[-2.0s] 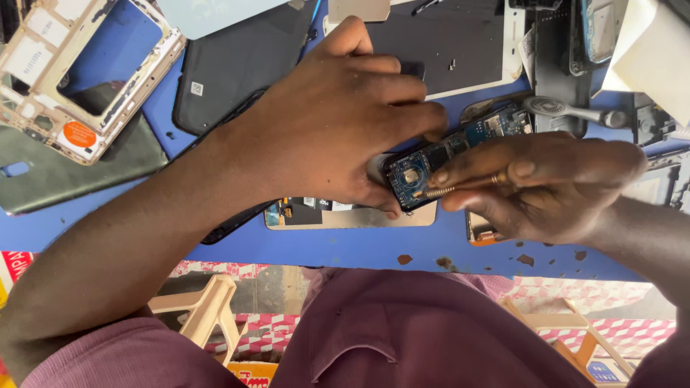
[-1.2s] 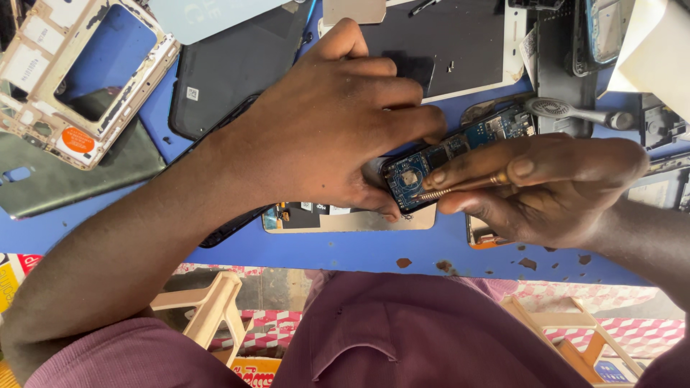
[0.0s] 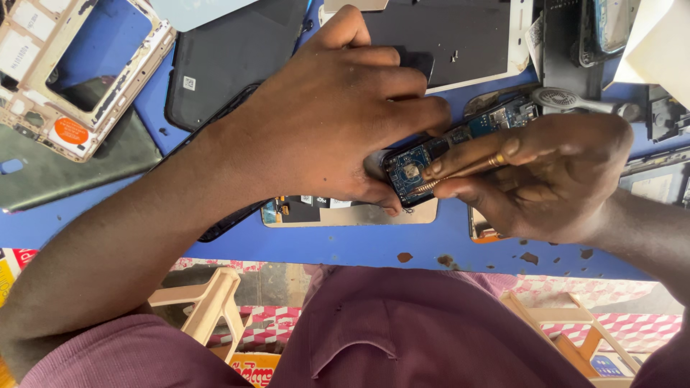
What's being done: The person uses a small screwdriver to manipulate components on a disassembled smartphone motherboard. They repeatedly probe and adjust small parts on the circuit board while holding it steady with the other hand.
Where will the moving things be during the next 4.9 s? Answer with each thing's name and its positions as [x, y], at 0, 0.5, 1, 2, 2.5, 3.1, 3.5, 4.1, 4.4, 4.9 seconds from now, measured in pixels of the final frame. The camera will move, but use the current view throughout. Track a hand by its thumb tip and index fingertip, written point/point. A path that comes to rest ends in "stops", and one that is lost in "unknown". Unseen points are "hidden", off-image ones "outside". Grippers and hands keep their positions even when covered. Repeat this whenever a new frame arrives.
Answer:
small gold screwdriver: [457, 175] [455, 150] [460, 151] [461, 140] [456, 147] [453, 150] [454, 143] [456, 139] stops
right hand: [458, 178]/[509, 131] [452, 161]/[518, 102] [457, 156]/[526, 97] [449, 143]/[516, 72] [452, 154]/[514, 87] [443, 156]/[508, 88] [442, 150]/[505, 78] [449, 141]/[504, 71] [449, 141]/[506, 69] [452, 133]/[503, 61]

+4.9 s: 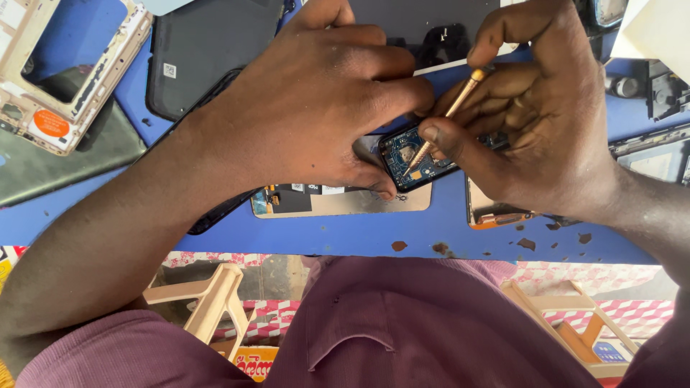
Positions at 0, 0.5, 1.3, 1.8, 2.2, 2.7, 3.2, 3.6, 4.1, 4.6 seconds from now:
right hand: [440, 119]/[488, 40] [443, 125]/[492, 45] [438, 126]/[489, 50] [444, 119]/[494, 47] [444, 119]/[496, 45] [441, 123]/[490, 48] [440, 119]/[490, 48] [446, 128]/[502, 53] [445, 134]/[492, 66] [442, 135]/[495, 62]

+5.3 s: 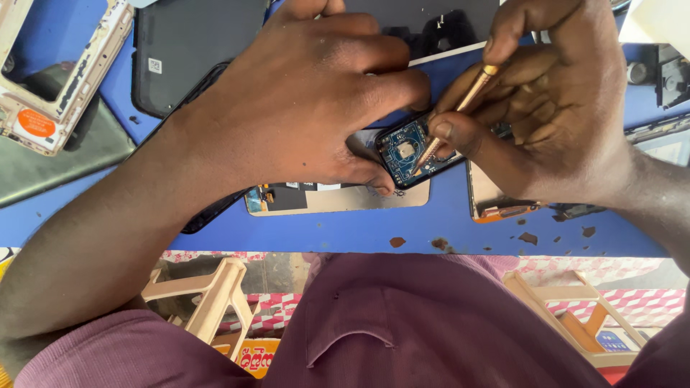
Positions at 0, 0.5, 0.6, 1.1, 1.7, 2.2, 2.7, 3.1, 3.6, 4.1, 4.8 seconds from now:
small gold screwdriver: [453, 117] [452, 119] [454, 120] [455, 128] [460, 137] [430, 223] [424, 206] [463, 142] [460, 122] [477, 119] [480, 109]
left hand: [373, 204]/[408, 98] [374, 203]/[405, 101] [376, 205]/[405, 103] [376, 204]/[406, 105] [381, 194]/[407, 108] [386, 194]/[412, 106] [377, 194]/[408, 106] [379, 202]/[408, 111] [380, 205]/[411, 117] stops
right hand: [448, 114]/[499, 46] [451, 119]/[512, 47] [454, 124]/[516, 54] [453, 123]/[520, 59] [438, 171]/[490, 151] [425, 248]/[433, 245] [421, 230]/[430, 226] [456, 156]/[492, 121] [455, 146]/[480, 89] [468, 148]/[504, 82] [475, 121]/[559, 65]

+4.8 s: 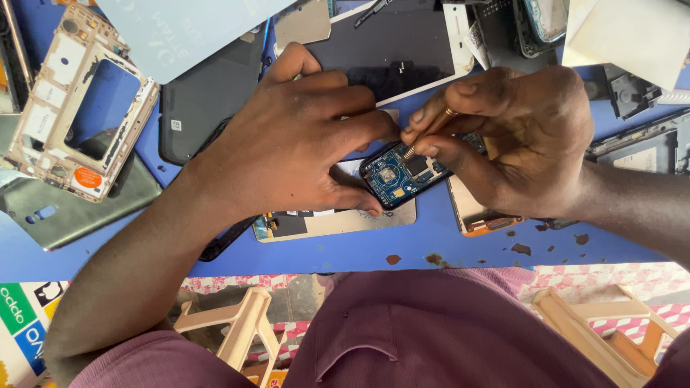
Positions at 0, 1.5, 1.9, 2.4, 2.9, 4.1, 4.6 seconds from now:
small gold screwdriver: [429, 131] [399, 180] [441, 156] [432, 161] [425, 180] [438, 142] [467, 125]
left hand: [369, 224]/[384, 140] [368, 217]/[384, 140] [368, 223]/[385, 141] [375, 225]/[385, 144] [375, 227]/[387, 145] [374, 226]/[387, 145] [392, 208]/[386, 147]
right hand: [435, 141]/[474, 92] [409, 196]/[406, 188] [445, 158]/[451, 136] [424, 171]/[447, 149] [423, 204]/[435, 182] [434, 163]/[468, 120] [455, 137]/[475, 98]

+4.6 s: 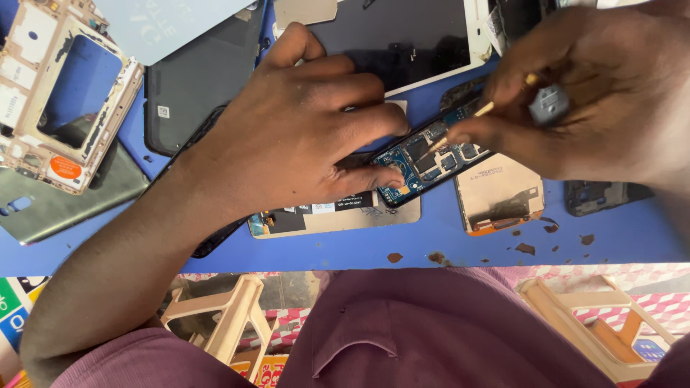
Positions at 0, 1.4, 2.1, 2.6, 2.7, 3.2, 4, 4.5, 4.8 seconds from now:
small gold screwdriver: [482, 111] [476, 122] [496, 130] [486, 126] [491, 130] [487, 131] [480, 133] [479, 134] [478, 120]
left hand: [396, 200]/[391, 134] [390, 200]/[388, 139] [385, 193]/[383, 140] [393, 190]/[390, 134] [390, 189]/[387, 136] [391, 193]/[387, 136] [390, 195]/[384, 146] stops
right hand: [467, 124]/[493, 82] [466, 137]/[469, 117] [482, 143]/[485, 131] [477, 137]/[482, 124] [479, 137]/[485, 123] [480, 141]/[478, 129] [483, 136]/[455, 144] [479, 130]/[459, 142] [485, 124]/[477, 116]

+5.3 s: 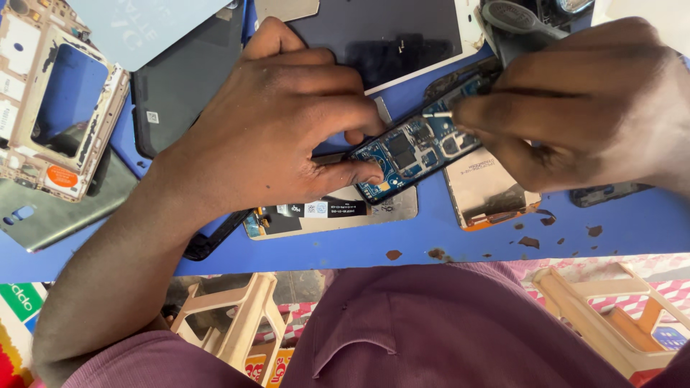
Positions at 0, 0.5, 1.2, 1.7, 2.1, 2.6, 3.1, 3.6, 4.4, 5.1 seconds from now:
small gold screwdriver: [474, 113] [476, 119] [476, 131] [480, 144] [479, 140] [529, 103] [505, 87] [458, 127] [457, 108] [457, 112]
opened phone with blue motherboard: [426, 140] [429, 147] [431, 153] [432, 155] [431, 157] stops
right hand: [486, 119]/[463, 115] [476, 125]/[470, 119] [475, 146]/[463, 129] [482, 158]/[468, 140] [490, 149]/[468, 135] [517, 131]/[511, 116] [487, 125]/[508, 30] [453, 149]/[469, 103] [449, 135]/[448, 44] [452, 137]/[451, 52]

